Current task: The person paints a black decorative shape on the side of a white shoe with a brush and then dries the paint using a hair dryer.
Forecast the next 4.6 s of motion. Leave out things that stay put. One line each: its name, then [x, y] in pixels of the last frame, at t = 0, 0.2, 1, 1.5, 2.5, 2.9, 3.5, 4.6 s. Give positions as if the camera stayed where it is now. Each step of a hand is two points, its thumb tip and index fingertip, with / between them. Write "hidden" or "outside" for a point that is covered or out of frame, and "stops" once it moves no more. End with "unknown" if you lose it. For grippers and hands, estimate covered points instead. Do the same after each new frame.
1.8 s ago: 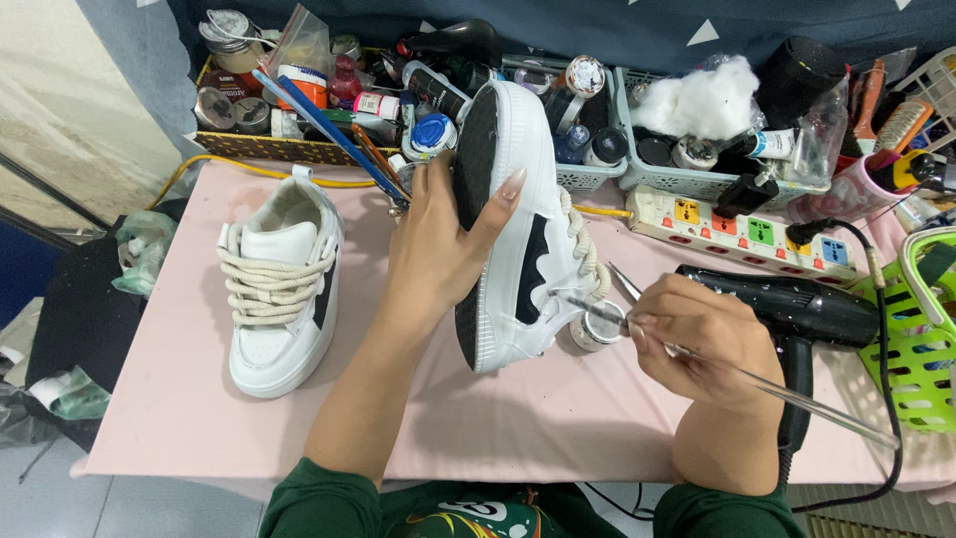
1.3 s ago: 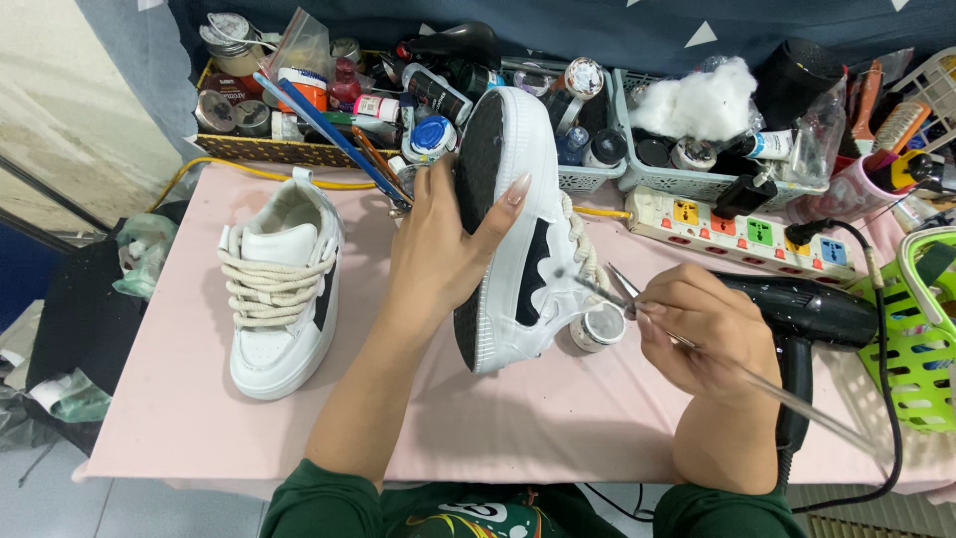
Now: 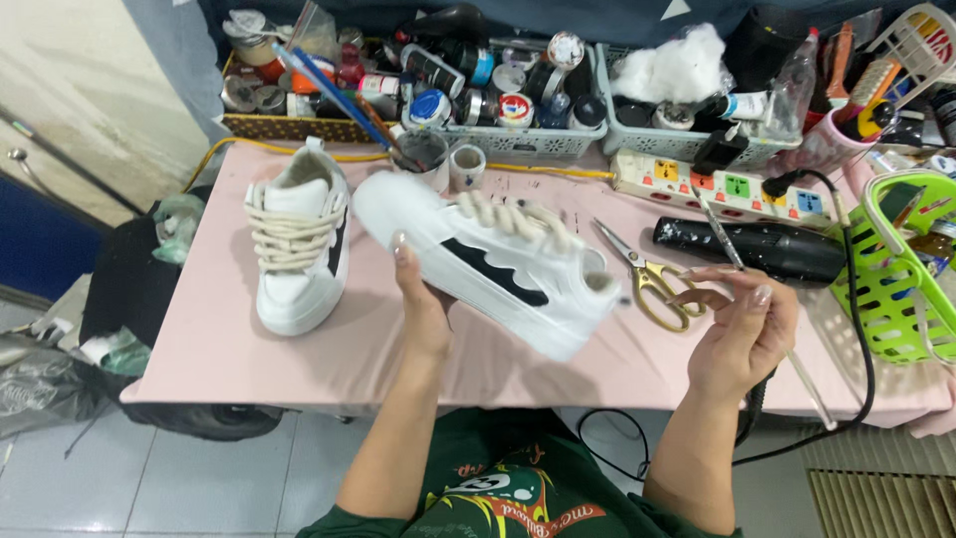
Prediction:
white sneaker with black side design: [485, 263] [473, 287] [461, 286] [455, 283] [466, 286] [473, 289] stops
thin paintbrush with clear handle: [762, 306] [708, 325] [673, 299] [632, 292] [586, 337] [563, 332] [614, 343] [626, 352]
left hand: [395, 253]/[425, 225] [382, 310]/[409, 276] [406, 322]/[403, 313] [402, 332]/[402, 304] [422, 331]/[412, 312] [428, 331]/[415, 311] [430, 336]/[418, 308] [431, 335]/[430, 301]
right hand: [764, 293]/[736, 284] [688, 312]/[683, 297] [646, 313]/[652, 309] [609, 307]/[611, 291] [587, 334]/[579, 337] [544, 325]/[543, 327] [590, 327]/[592, 325] [610, 329]/[616, 328]

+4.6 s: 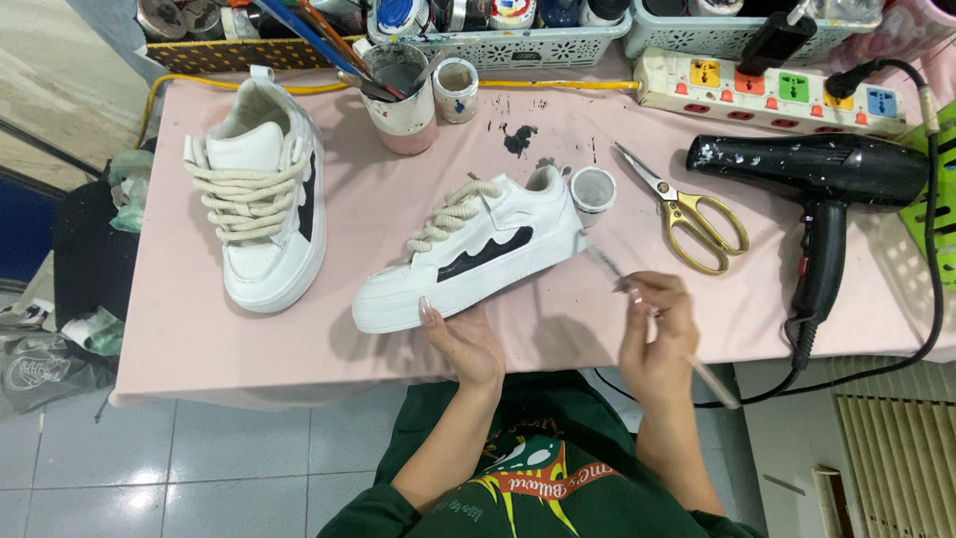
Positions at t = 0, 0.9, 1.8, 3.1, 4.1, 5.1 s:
thin paintbrush with clear handle: [657, 320] [612, 292] [604, 271] [594, 281] [559, 298] [635, 187]
right hand: [637, 293]/[645, 292] [575, 269]/[593, 265] [570, 249]/[585, 246] [553, 260]/[569, 252] [518, 279]/[527, 271] [612, 190]/[625, 186]

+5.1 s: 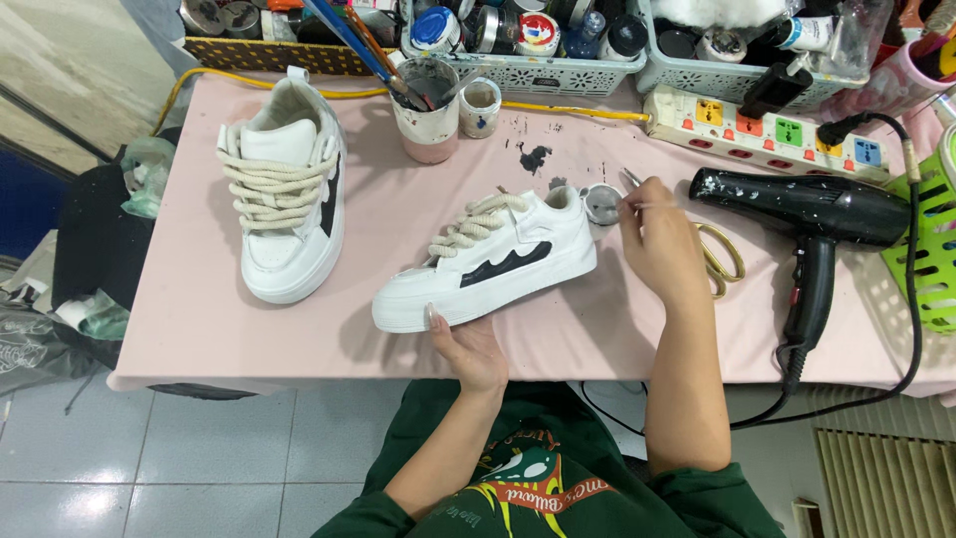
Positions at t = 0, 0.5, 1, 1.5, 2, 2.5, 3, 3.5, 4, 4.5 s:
thin paintbrush with clear handle: [645, 206] [723, 231] [573, 317] [594, 302] [606, 276] [633, 282] [588, 292] [633, 286] stops
left hand: [434, 320]/[439, 277] [445, 312]/[435, 281] [453, 313]/[430, 287] [460, 312]/[433, 288] [459, 312]/[437, 285] [458, 314]/[441, 285] [456, 312]/[437, 286] [451, 312]/[445, 286] stops
right hand: [623, 207]/[636, 204] [715, 220]/[718, 228] [520, 302]/[532, 289] [512, 297]/[517, 286] [531, 283]/[532, 271] [562, 268]/[574, 264] [532, 288]/[544, 276] [575, 263]/[594, 266] [577, 271]/[595, 270] [578, 271]/[594, 267]

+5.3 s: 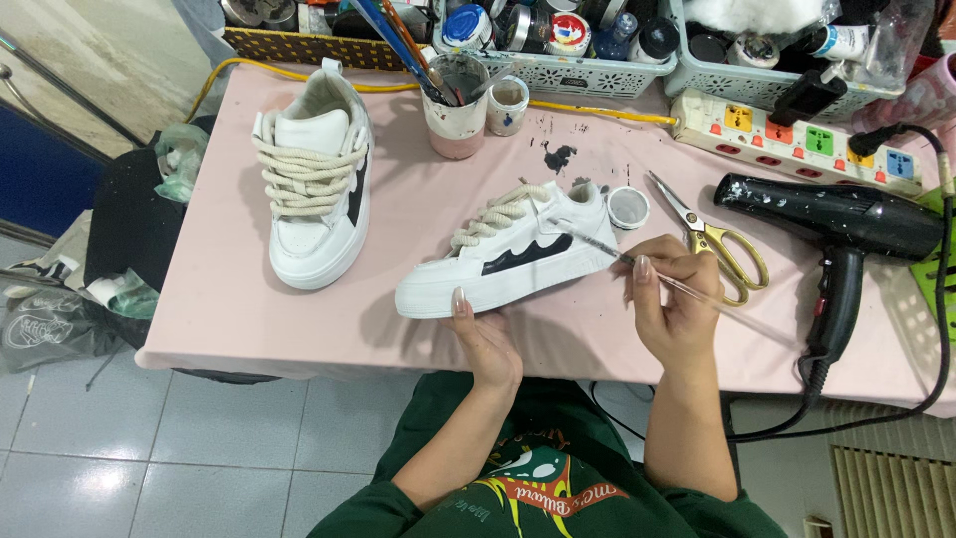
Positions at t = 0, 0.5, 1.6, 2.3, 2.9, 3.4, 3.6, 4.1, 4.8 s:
thin paintbrush with clear handle: [675, 285] [607, 305] [651, 287] [735, 256] [657, 245] stops
black hair dryer: [842, 221] [842, 221] [842, 221] [842, 221] [846, 221] [918, 214] [857, 226] [804, 286] [811, 332]
left hand: [462, 301]/[437, 281] [458, 298]/[448, 276] [461, 299]/[438, 281] [447, 287]/[452, 256] [449, 302]/[455, 262] [441, 301]/[449, 261] [423, 304]/[443, 264] [435, 298]/[456, 264] [434, 299]/[456, 267]
right hand: [633, 257]/[655, 263] [580, 277]/[598, 277] [613, 257]/[627, 257] [717, 269]/[726, 247] [814, 278]/[867, 272] [887, 311]/[915, 308] [837, 313]/[861, 319] [783, 310]/[837, 295] [796, 336]/[871, 319]

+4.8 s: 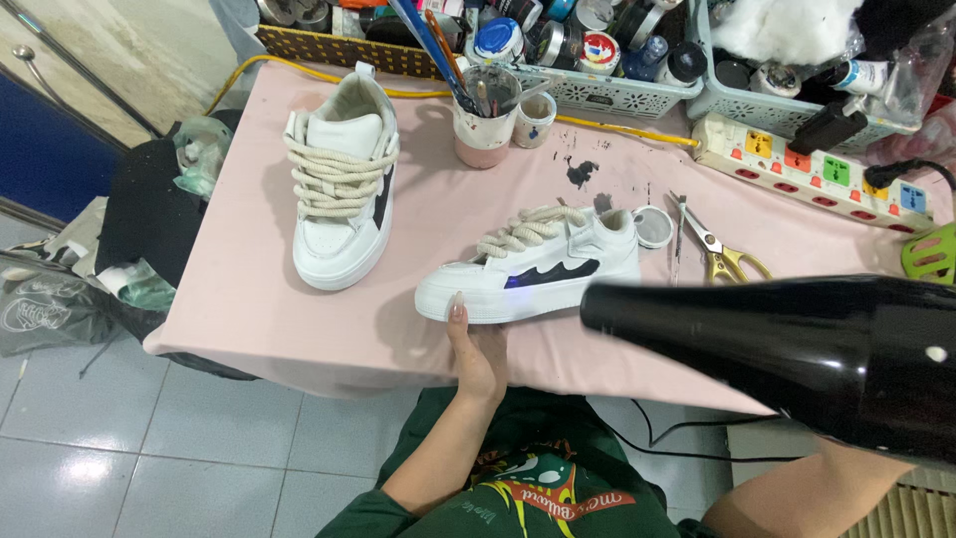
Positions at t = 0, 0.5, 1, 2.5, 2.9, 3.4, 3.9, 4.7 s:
white sneaker with black side design: [533, 267] [533, 269] [534, 263] [534, 258] stops
black hair dryer: [829, 359] [845, 352] [845, 367] [834, 365] [858, 365] [844, 366] [819, 379] [841, 334]
left hand: [453, 305]/[473, 274] [454, 307]/[471, 277] [453, 299]/[471, 269] [452, 295]/[473, 265] [451, 293]/[473, 267] [445, 279]/[470, 256] stops
right hand: [813, 362]/[893, 350] [836, 360]/[909, 350] [838, 380]/[925, 370] [831, 356]/[927, 351] [837, 364]/[936, 366] [833, 355]/[948, 360] [829, 343]/[953, 349] [807, 350]/[928, 357]

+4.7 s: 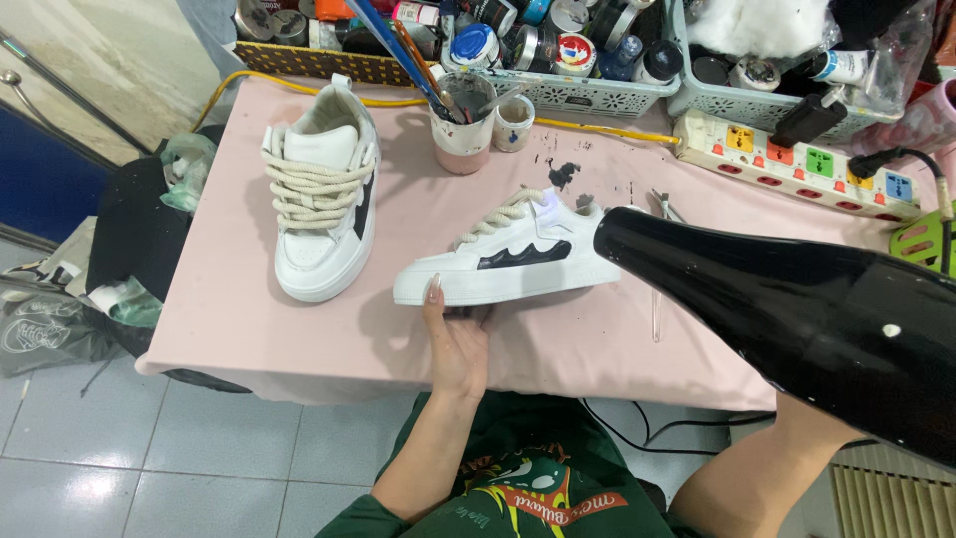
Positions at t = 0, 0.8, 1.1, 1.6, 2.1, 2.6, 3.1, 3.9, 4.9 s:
black hair dryer: [819, 324] [804, 332] [798, 332] [756, 347] [790, 314] [759, 342] [809, 324] [817, 325] [742, 312]
left hand: [430, 289]/[451, 263] [429, 293]/[449, 266] [431, 291]/[450, 265] [429, 288]/[459, 262] [440, 309]/[460, 273] [439, 308]/[451, 274] [434, 304]/[452, 271] stops
right hand: [789, 342]/[905, 344] [779, 342]/[879, 339] [796, 350]/[873, 338] [790, 324]/[902, 322] [761, 337]/[873, 326] [760, 334]/[894, 334] [789, 351]/[848, 338] [783, 346]/[857, 332] [724, 325]/[837, 314]

